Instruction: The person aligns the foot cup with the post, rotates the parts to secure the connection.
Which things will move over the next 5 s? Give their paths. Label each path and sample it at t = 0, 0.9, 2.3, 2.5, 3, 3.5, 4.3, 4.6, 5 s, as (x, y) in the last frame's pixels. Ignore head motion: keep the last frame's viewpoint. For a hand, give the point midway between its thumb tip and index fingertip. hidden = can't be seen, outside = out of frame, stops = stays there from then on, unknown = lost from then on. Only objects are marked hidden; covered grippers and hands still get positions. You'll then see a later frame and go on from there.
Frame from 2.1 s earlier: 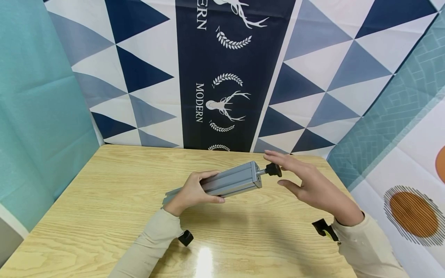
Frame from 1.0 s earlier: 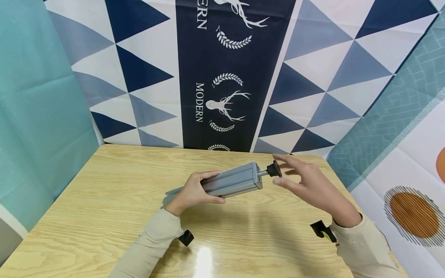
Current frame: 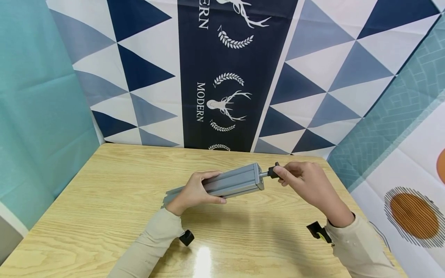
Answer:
right hand: (283, 174) (283, 171) (283, 170) (283, 169) (282, 168) (280, 165) (281, 172) stops

